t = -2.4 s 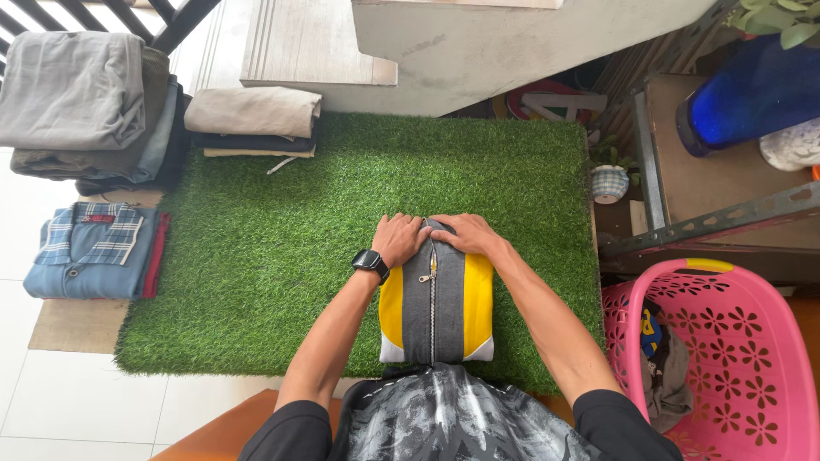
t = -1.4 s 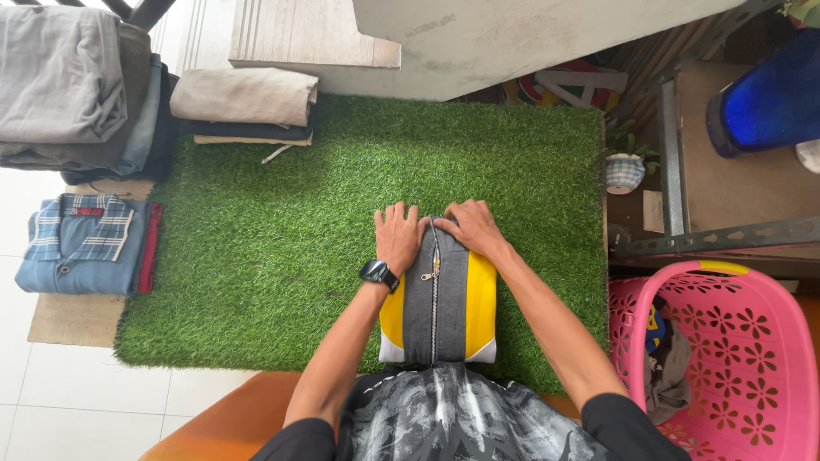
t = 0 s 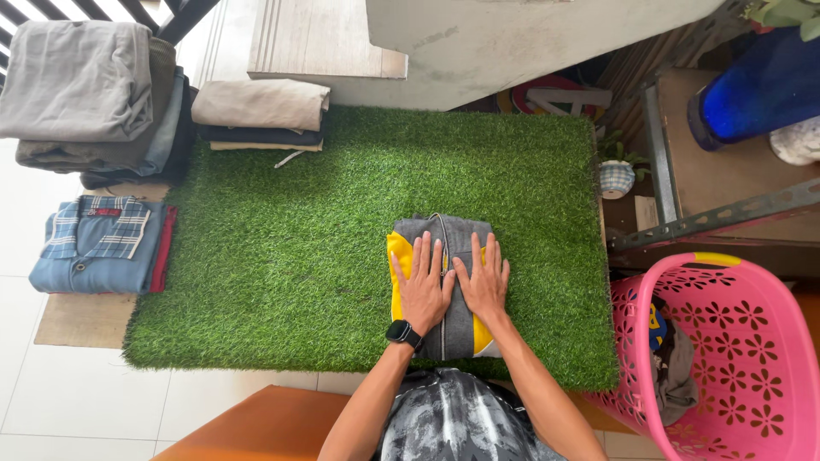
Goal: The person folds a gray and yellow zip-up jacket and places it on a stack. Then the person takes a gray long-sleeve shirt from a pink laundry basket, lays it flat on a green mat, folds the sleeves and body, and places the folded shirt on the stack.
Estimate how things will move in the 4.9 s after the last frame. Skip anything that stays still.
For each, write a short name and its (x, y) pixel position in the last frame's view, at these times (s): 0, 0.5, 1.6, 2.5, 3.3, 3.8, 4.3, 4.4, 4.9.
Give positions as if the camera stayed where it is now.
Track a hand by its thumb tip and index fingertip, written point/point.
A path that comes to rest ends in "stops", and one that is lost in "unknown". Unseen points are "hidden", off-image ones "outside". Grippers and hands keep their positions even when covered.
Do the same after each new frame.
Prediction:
gray and yellow zip-up jacket: (443, 287) (443, 288) (433, 283) (512, 186) (546, 151) (549, 149) (557, 141) stops
left hand: (451, 272)/(436, 241) (420, 306)/(379, 286) (406, 302)/(404, 277) (486, 202)/(480, 187) (528, 167)/(513, 157) (530, 166)/(520, 161) (510, 179)/(486, 165) (501, 192)/(485, 174) (478, 256)/(483, 230)
right hand: (456, 262)/(477, 235) (475, 290)/(484, 284) (463, 295)/(470, 284) (537, 203)/(534, 200) (568, 161)/(572, 160) (577, 163)/(592, 152) (522, 155)/(541, 128) (523, 152)/(542, 125) (528, 156)/(559, 130)

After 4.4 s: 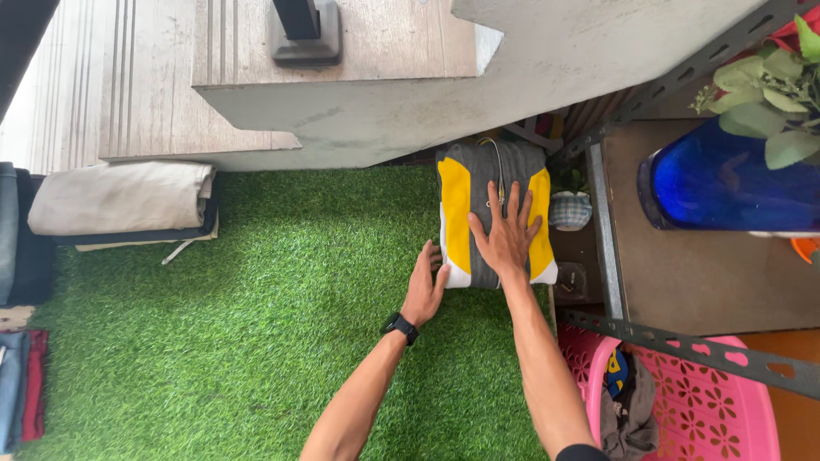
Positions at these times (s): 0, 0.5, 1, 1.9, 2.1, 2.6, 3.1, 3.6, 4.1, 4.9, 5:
gray long-sleeve shirt: (633, 417) (633, 417) (633, 417) (633, 417) (633, 417) (633, 417) (633, 417) (633, 417) (633, 417) (593, 404) (594, 406)
left hand: (446, 267)/(429, 240) (423, 343)/(427, 312) (390, 378)/(398, 352) (343, 428)/(348, 396) (341, 432)/(347, 400) (346, 414)/(347, 401) (389, 416)/(385, 401) (466, 443)/(470, 424) (513, 429)/(516, 414) (523, 435)/(531, 405) (523, 435)/(531, 404)
right hand: (470, 218)/(491, 185) (476, 222)/(510, 191) (413, 345)/(438, 320) (377, 411)/(398, 373) (378, 416)/(397, 376) (390, 442)/(397, 399) (430, 447)/(428, 416) (467, 441)/(462, 411) (592, 440)/(588, 414) (557, 404)/(582, 401) (558, 409)/(581, 403)

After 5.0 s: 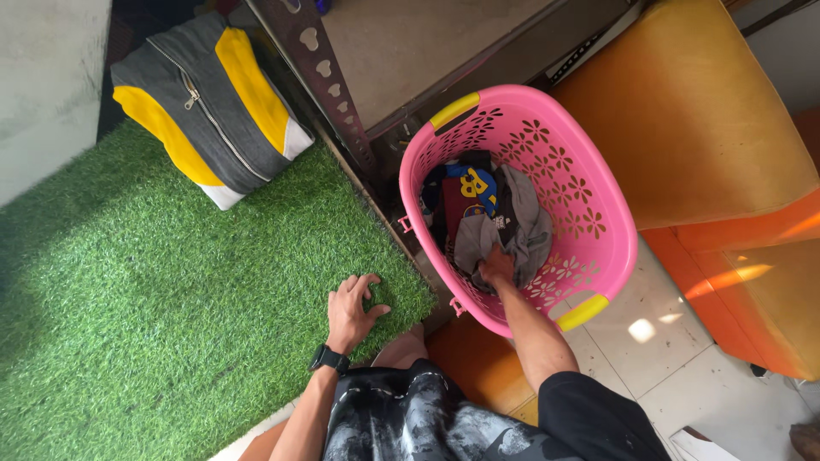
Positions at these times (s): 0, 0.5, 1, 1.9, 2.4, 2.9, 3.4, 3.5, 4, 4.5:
gray long-sleeve shirt: (505, 238) (507, 240) (503, 241) (456, 266) (434, 280) (405, 289) (382, 295) (376, 295) (316, 323) (247, 339)
left hand: (389, 310)/(378, 282) (390, 309)/(380, 284) (390, 309)/(380, 285) (444, 322)/(427, 282) (397, 309)/(398, 297) (329, 296)/(336, 281) (241, 315)/(248, 297) (232, 318)/(242, 302) (285, 334)/(280, 312) (182, 339)/(193, 302)
right hand: (477, 262)/(496, 243) (491, 271)/(517, 252) (508, 261)/(503, 259) (426, 332)/(413, 315) (395, 351)/(410, 285) (505, 268)/(504, 247) (535, 245)/(540, 228) (524, 248)/(526, 226) (375, 283)/(374, 235) (235, 300)/(306, 178)

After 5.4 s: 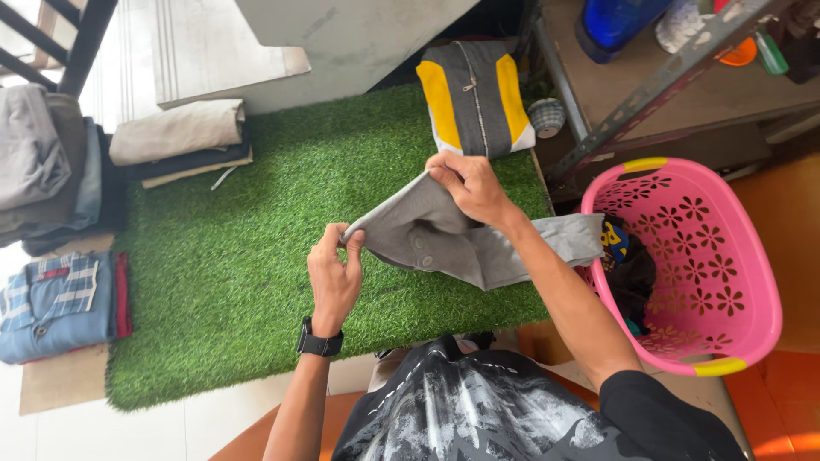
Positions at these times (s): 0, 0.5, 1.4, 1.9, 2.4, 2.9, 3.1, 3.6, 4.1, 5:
gray long-sleeve shirt: (455, 237) (417, 237) (395, 274) (338, 298) (340, 299) (338, 307) (356, 294) (365, 300) (335, 346) (355, 351)
left hand: (362, 229)/(353, 234) (325, 229)/(326, 241) (320, 232)/(313, 225) (266, 278)/(271, 262) (298, 316)/(294, 298) (342, 280)/(337, 270) (344, 269)/(340, 253) (309, 300)/(310, 272) (194, 356)/(189, 328) (186, 396)/(184, 377)
right hand: (431, 172)/(431, 171) (432, 152)/(421, 149) (386, 258)/(382, 249) (357, 285)/(341, 262) (345, 268)/(338, 262) (345, 257)/(328, 253) (366, 247)/(370, 234) (408, 295)/(401, 278) (447, 288)/(436, 284) (541, 242)/(535, 255)

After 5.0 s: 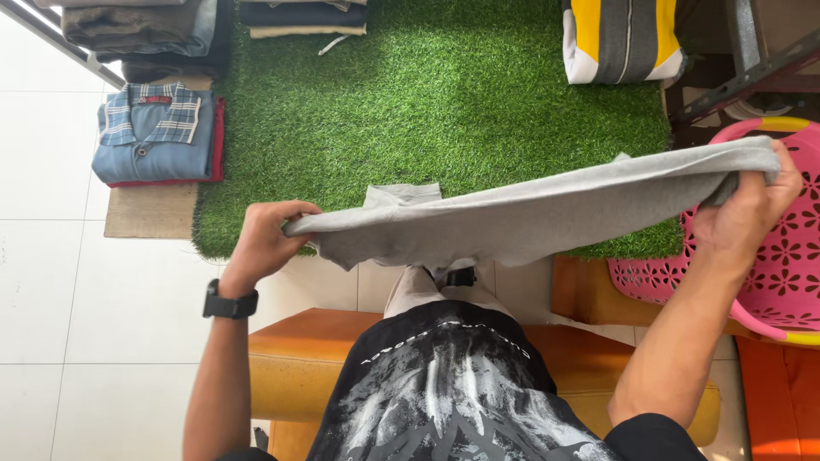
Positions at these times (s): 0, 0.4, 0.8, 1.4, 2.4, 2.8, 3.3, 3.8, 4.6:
gray long-sleeve shirt: (512, 220) (450, 214) (378, 212) (451, 165) (448, 183) (440, 178) (436, 182) (439, 186) (428, 183)
left hand: (314, 231)/(319, 211) (231, 217)/(239, 194) (118, 203)/(131, 152) (316, 100)/(321, 59) (328, 239)/(319, 233) (272, 215)/(273, 206) (272, 182)/(264, 176) (249, 223)/(242, 220) (201, 178)/(199, 175)
right hand: (747, 147)/(735, 159) (644, 161)/(644, 161) (599, 179)/(594, 174) (611, 157)/(612, 152) (389, 172)/(395, 145) (383, 174)/(388, 147) stops

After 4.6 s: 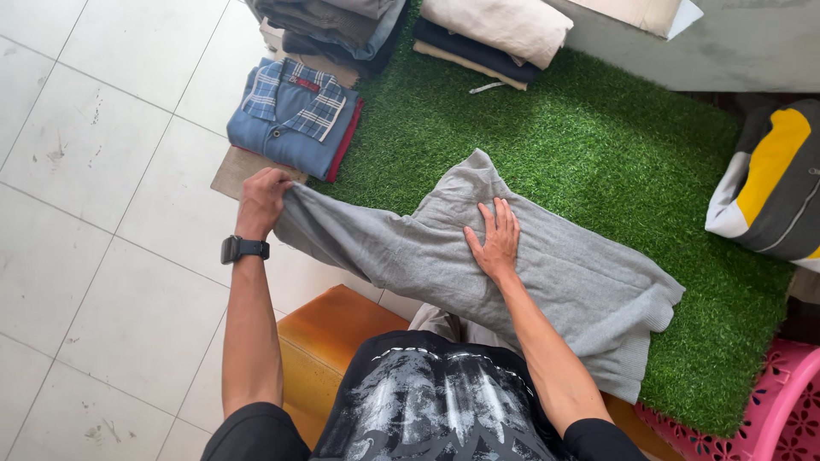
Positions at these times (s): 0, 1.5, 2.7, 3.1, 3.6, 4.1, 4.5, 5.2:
gray long-sleeve shirt: (512, 266) (525, 258) (521, 248) (521, 254) (524, 246) (562, 239) (546, 224) (503, 230)
left hand: (287, 183)/(287, 180) (443, 161)/(433, 153) (476, 123)/(466, 118) (472, 156)/(447, 139) (448, 155)/(445, 141) (448, 117)/(441, 97) (470, 99)/(465, 83) (475, 118)/(456, 103)
right hand: (466, 230)/(481, 205) (690, 281)/(687, 274) (667, 242)/(663, 242) (660, 253)/(656, 253) (658, 310)/(654, 299) (759, 315)/(755, 294) (731, 270)/(727, 254) (664, 259)/(665, 257)

